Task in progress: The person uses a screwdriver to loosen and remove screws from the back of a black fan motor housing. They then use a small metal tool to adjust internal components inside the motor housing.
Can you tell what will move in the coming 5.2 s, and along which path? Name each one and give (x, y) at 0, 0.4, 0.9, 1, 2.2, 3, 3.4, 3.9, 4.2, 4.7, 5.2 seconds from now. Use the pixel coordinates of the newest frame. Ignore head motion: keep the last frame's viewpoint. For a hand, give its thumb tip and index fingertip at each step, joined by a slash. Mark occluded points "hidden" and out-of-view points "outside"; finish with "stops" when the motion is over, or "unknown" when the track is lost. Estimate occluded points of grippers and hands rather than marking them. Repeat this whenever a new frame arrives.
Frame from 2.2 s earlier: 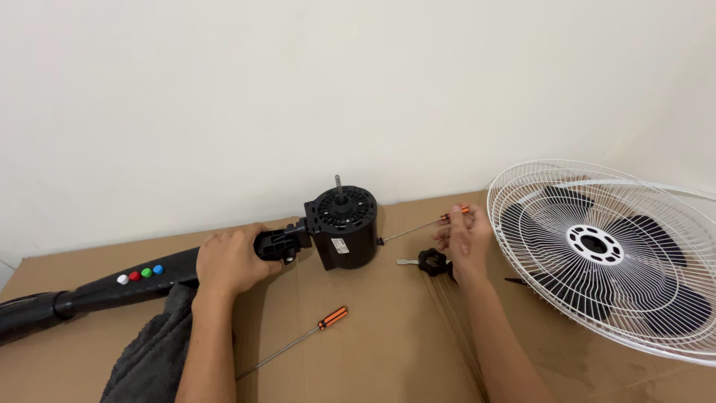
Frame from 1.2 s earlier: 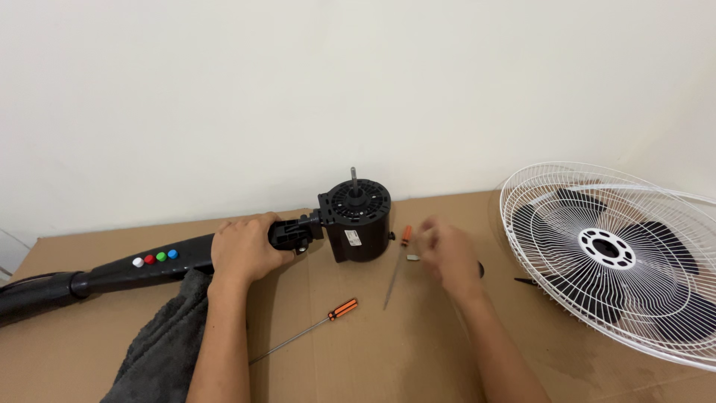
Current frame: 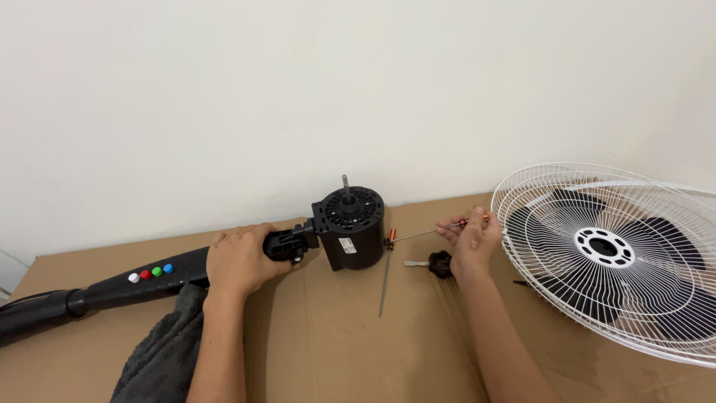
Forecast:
black fan motor housing with stand: (349, 229) (349, 230) (349, 230) (348, 231) (348, 232) (344, 232) (327, 237) (321, 236) stops
orange-handled screwdriver: (443, 228) (442, 229) (444, 228) (442, 230) (436, 231) (434, 231) (416, 235) (408, 238) stops
left hand: (296, 265)/(275, 240) (292, 271)/(278, 235) (290, 271)/(276, 235) (290, 269)/(277, 234) (350, 256)/(302, 232) (344, 253)/(299, 230) (318, 246)/(278, 230) (309, 238)/(275, 232) stops
right hand: (479, 208)/(472, 209) (479, 208)/(472, 212) (480, 209)/(470, 214) (475, 209)/(465, 213) (457, 211)/(452, 232) (454, 212)/(447, 231) (435, 214)/(429, 231) (425, 228)/(424, 236) (430, 222)/(431, 233) (428, 221)/(431, 235) (431, 217)/(432, 228)

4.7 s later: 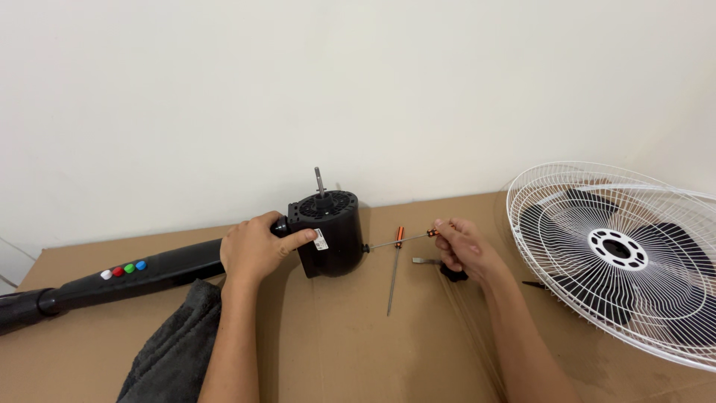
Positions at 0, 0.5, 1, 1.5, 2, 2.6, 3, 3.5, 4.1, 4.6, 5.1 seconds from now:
right hand: (436, 221)/(440, 235) (439, 218)/(440, 229) (435, 222)/(439, 235) (438, 219)/(429, 227) (436, 224)/(430, 224) (440, 213)/(432, 230) (439, 215)/(431, 225) stops

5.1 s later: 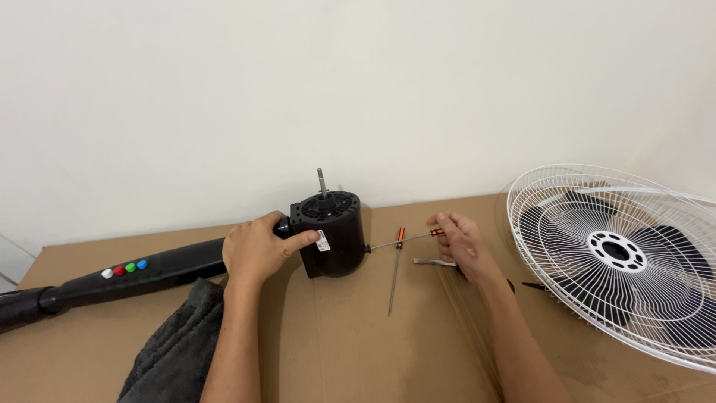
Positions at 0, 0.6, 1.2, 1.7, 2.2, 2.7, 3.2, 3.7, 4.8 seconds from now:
orange-handled screwdriver: (421, 236) (421, 236) (422, 239) (422, 238) (422, 236) (422, 234) (452, 227) (404, 275) (402, 277)
small black oscillation knob pin: (367, 249) (367, 249) (367, 249) (367, 249) (367, 249) (367, 249) (367, 249) (367, 249) (417, 231)
right hand: (441, 215)/(431, 224) (440, 218)/(433, 229) (443, 219)/(437, 228) (440, 222)/(434, 227) (443, 216)/(434, 229) (444, 218)/(435, 223) (459, 201)/(454, 217) (403, 241)/(417, 236) (428, 232)/(428, 230)

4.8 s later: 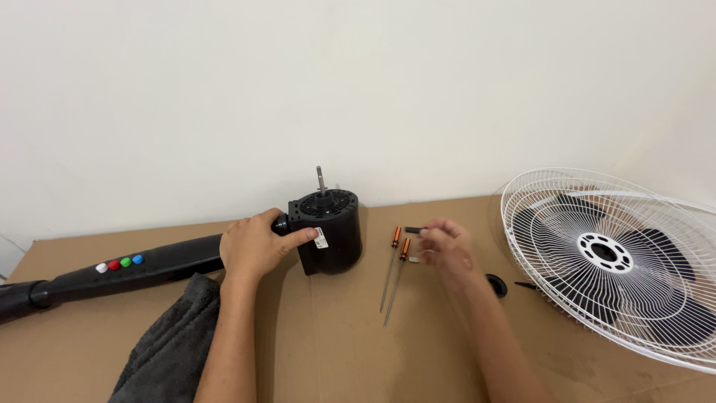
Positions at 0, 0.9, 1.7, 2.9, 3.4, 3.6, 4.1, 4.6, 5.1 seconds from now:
small black oscillation knob pin: (415, 231) (463, 240) hidden hidden hidden hidden (447, 249) (446, 254) (445, 255)
black star-shaped plastic nut: (463, 269) (463, 269) (463, 269) (433, 246) (431, 247) (438, 248) (427, 241) stops
right hand: (426, 232)/(426, 230) (466, 248)/(478, 248) (469, 247)/(471, 241) (422, 246)/(433, 228) (456, 265)/(452, 251) (458, 264)/(460, 255) (458, 248)/(454, 242) (458, 250)/(455, 243) (458, 271)/(456, 265)

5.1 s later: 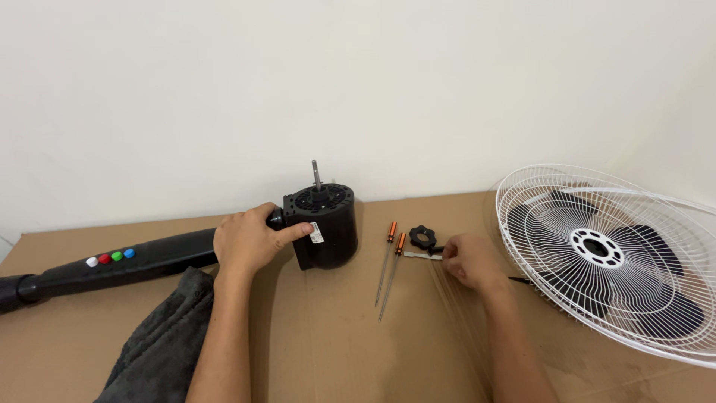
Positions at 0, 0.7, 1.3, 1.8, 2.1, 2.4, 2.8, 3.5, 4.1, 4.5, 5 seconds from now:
black fan motor housing with stand: (323, 227) (321, 227) (325, 221) (327, 218) (323, 211) stops
orange-handled screwdriver: (386, 257) (386, 257) (386, 257) (386, 257) (386, 257) (385, 271) (369, 265) (353, 259) stops
left hand: (315, 231)/(277, 221) (313, 232)/(273, 218) (321, 258)/(282, 226) (319, 253)/(287, 209) (316, 248)/(293, 198) (316, 249)/(294, 200) (311, 250)/(294, 203) (296, 244)/(293, 203) (348, 240)/(313, 198) stops
right hand: (450, 266)/(448, 259) (430, 218)/(425, 217) (412, 236)/(414, 239) (404, 242)/(403, 235) (402, 246)/(395, 233) (393, 261)/(381, 247) (381, 254)/(374, 252) (367, 280)/(356, 283) (355, 280)/(354, 286) stops

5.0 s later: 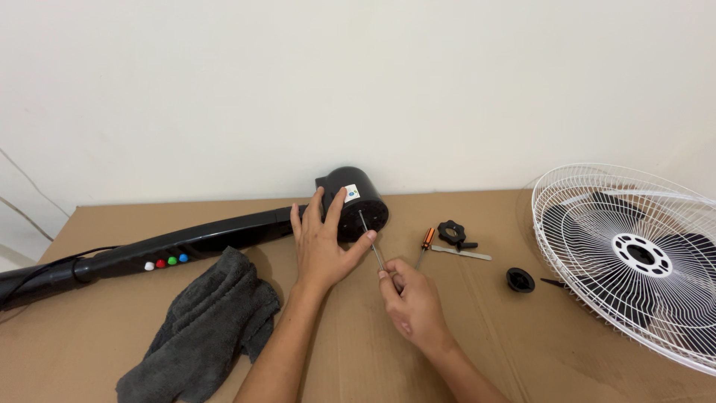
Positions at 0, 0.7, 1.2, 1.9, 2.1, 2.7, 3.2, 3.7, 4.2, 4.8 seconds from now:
orange-handled screwdriver: (379, 256) (389, 268) (386, 268) (380, 254) (381, 263) (388, 269) (376, 257) (391, 267) (377, 257) (380, 273)
right hand: (381, 274)/(379, 280) (395, 264)/(377, 261) (386, 259)/(367, 256) (379, 273)/(369, 257) (381, 272)/(378, 262) (394, 264)/(369, 257) (380, 266)/(371, 261) (396, 263)/(370, 250) (379, 265)/(370, 261) (379, 270)/(362, 268)

